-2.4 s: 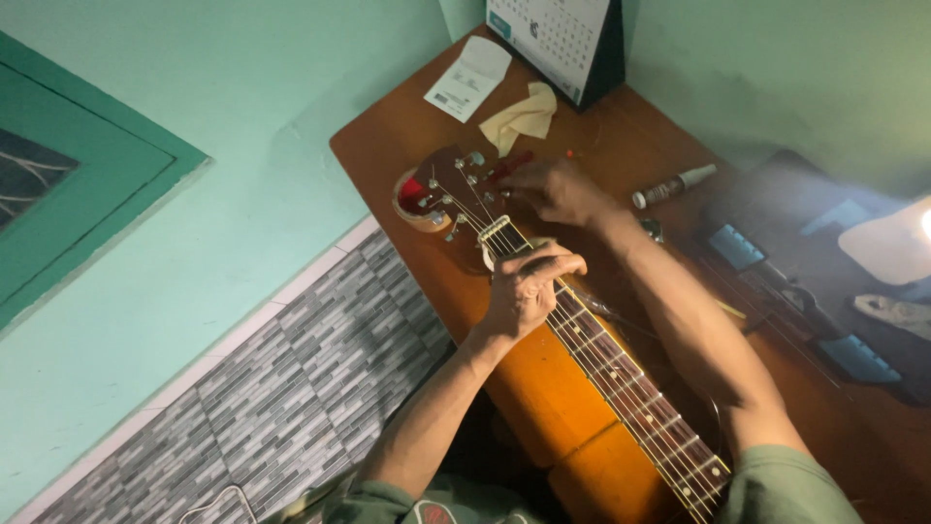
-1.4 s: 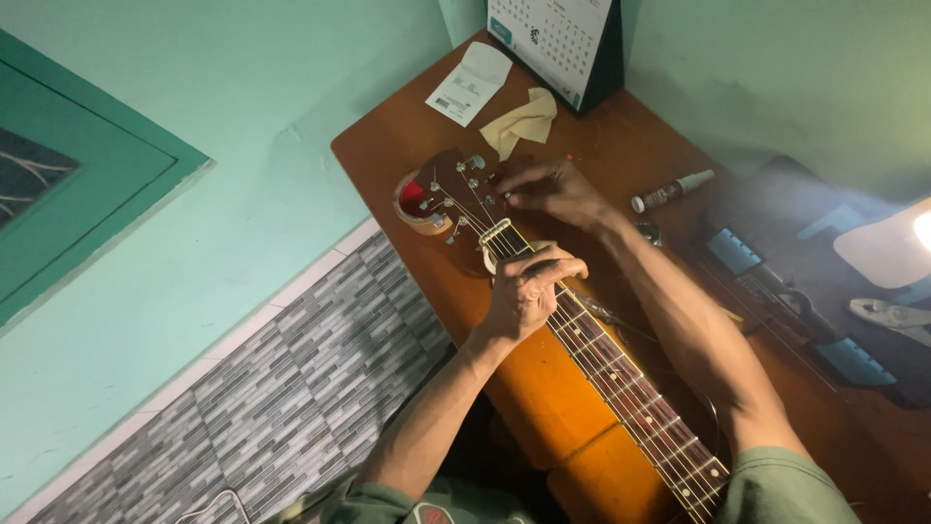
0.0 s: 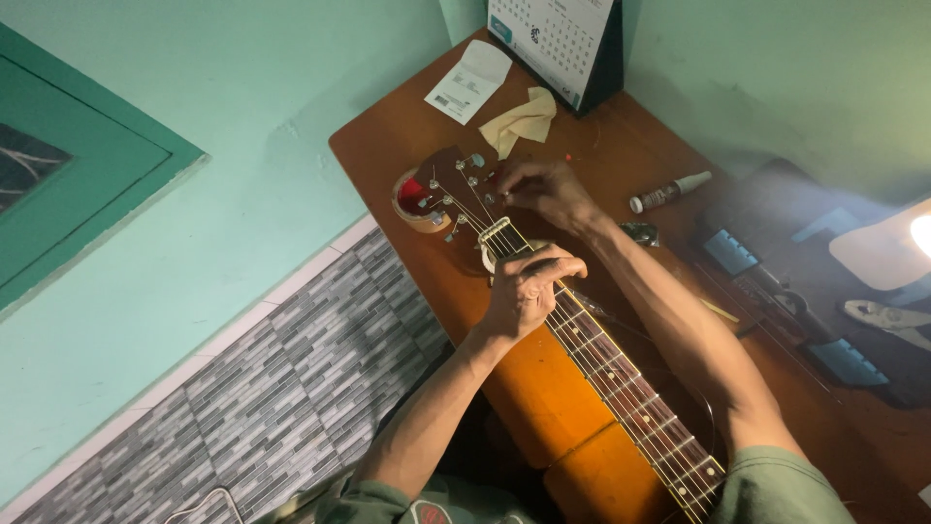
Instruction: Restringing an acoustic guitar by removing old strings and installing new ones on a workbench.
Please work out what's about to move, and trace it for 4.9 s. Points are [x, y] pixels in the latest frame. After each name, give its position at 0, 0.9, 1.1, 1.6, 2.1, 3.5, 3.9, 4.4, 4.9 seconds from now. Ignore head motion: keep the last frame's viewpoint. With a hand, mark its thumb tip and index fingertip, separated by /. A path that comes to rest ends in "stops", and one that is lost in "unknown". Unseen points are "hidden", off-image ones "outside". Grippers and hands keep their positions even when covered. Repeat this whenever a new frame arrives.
thin metal guitar string: [623, 361] [621, 362] [620, 361] [608, 342] [591, 321] [596, 311] stops
left hand: [562, 259]/[585, 276] [557, 258]/[589, 272] [559, 261]/[585, 276] [551, 269]/[581, 278] [560, 271]/[590, 279] [575, 273]/[602, 283] stops
right hand: [502, 207]/[498, 195] [505, 175]/[505, 186] [501, 203]/[497, 189] [502, 184]/[506, 200] [506, 185]/[514, 211] [498, 189]/[500, 191] [500, 198]/[503, 191] [505, 187]/[507, 212] [515, 173]/[509, 189]

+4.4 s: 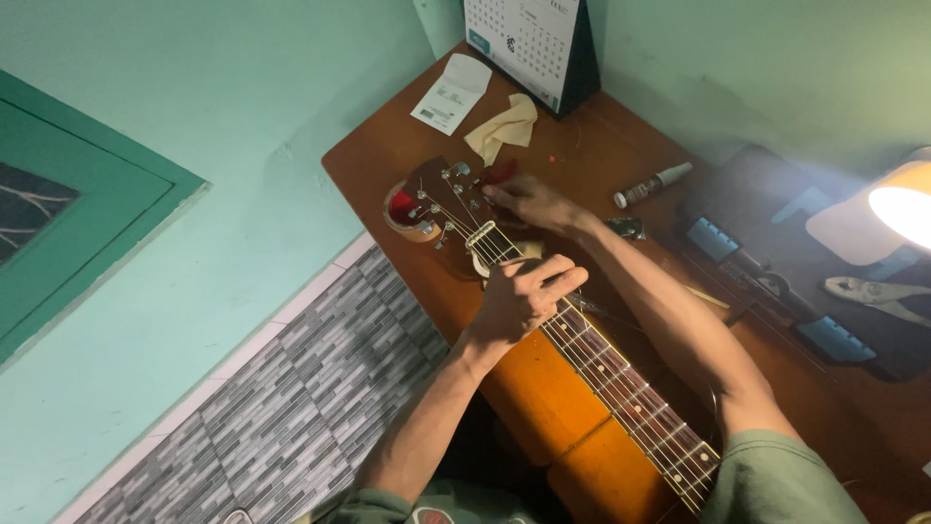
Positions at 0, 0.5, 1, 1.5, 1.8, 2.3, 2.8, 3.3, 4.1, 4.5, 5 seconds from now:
thin metal guitar string: [582, 309] [583, 307] [584, 306] [590, 318] [594, 318] [597, 316] [611, 322] [629, 334] [631, 336] [630, 338] [621, 334]
left hand: [554, 271]/[587, 277] [557, 274]/[588, 279] [559, 273]/[588, 280] [453, 236]/[467, 227] [437, 226]/[454, 208] [440, 222]/[460, 199] [461, 212]/[470, 200] [478, 216]/[470, 212] [468, 204]/[465, 205] [457, 212]/[457, 208] [456, 207]/[459, 206]
right hand: [491, 193]/[495, 217] [498, 178]/[495, 194] [494, 206]/[494, 197] [494, 208]/[482, 196] [491, 210]/[479, 196] [473, 200]/[467, 189] [476, 196]/[475, 195] [470, 196]/[471, 193] [479, 194]/[473, 192] [474, 204]/[476, 197] [483, 192]/[490, 197]

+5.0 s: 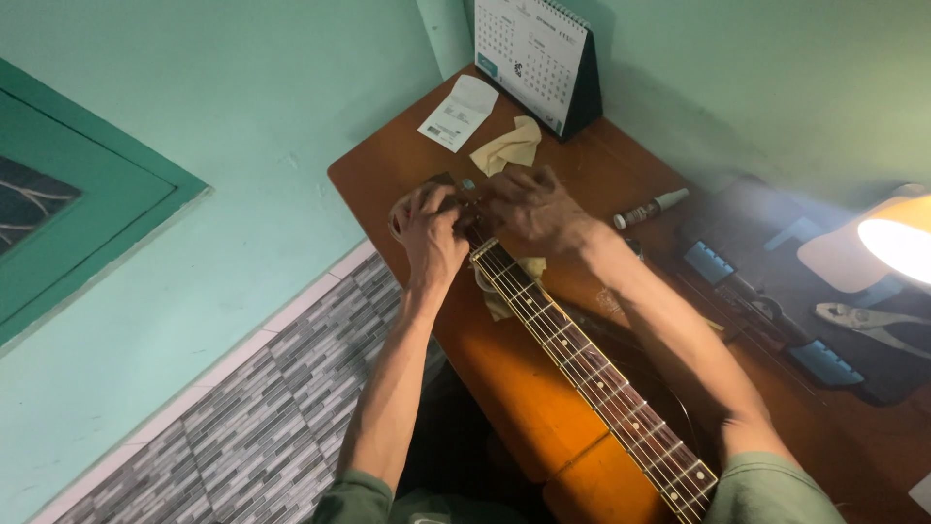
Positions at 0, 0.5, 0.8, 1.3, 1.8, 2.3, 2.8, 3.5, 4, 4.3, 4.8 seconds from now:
thin metal guitar string: [618, 349] [567, 336] [596, 376] [552, 325] [465, 282] [454, 283] [457, 300] [568, 365] [549, 362] stops
left hand: [458, 220]/[462, 220] [438, 202]/[449, 190] [468, 237]/[480, 213] [394, 216]/[381, 186] [359, 208]/[341, 178] [313, 197]/[303, 174] [372, 206]/[360, 171] [459, 243]/[458, 220] [462, 239]/[466, 239] [457, 242]/[463, 255] [467, 234]/[473, 241]
right hand: [489, 207]/[495, 212] [493, 194]/[483, 196] [500, 169]/[488, 176] [466, 198]/[463, 198] [460, 280]/[458, 300] [457, 283]/[471, 301] [461, 305]/[449, 314] [473, 248]/[460, 241] [474, 238]/[470, 234] [472, 233]/[469, 238] [478, 224]/[470, 223]

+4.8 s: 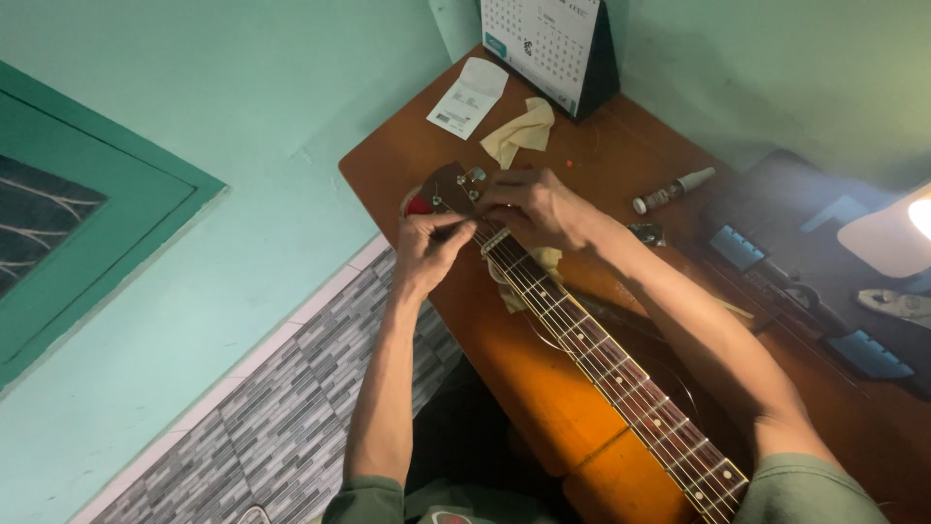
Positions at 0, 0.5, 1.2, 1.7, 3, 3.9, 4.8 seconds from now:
left hand: [474, 225]/[481, 231] [470, 224]/[482, 225] [464, 214]/[471, 208] [473, 214]/[483, 209] [464, 226]/[483, 214] [464, 229]/[480, 216] [481, 212]/[483, 186]
right hand: [486, 213]/[477, 213] [487, 211]/[475, 207] [514, 192]/[507, 183] [493, 202]/[482, 188] [509, 175]/[507, 177] [500, 186]/[498, 192] [491, 206]/[485, 199]

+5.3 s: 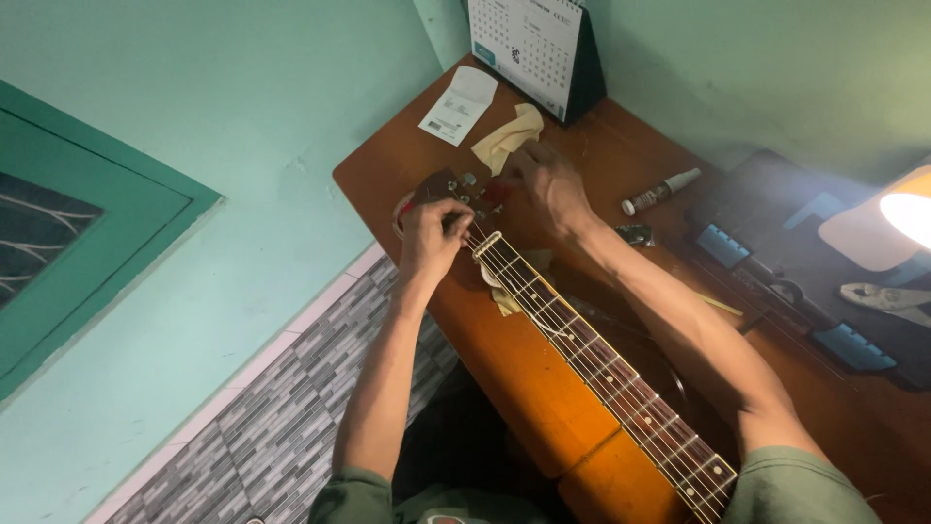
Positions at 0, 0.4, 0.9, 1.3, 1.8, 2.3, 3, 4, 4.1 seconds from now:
thin metal guitar string: [560, 335] [561, 332] [561, 329] [562, 326] [550, 308] [547, 298] [578, 322] hidden hidden
left hand: [469, 221]/[473, 217] [467, 213]/[470, 210] [469, 224]/[471, 211] [470, 227]/[473, 193] [466, 213]/[462, 196] [475, 216]/[421, 176] [485, 223]/[463, 184] [484, 197]/[487, 193] [474, 190]/[487, 195]
right hand: [510, 183]/[511, 179] [476, 212]/[469, 205] [484, 206]/[473, 192] [474, 206]/[467, 197] [439, 191]/[441, 184] [452, 207]/[476, 201] [504, 216]/[525, 194] [462, 195]/[469, 183] [447, 276]/[461, 254]

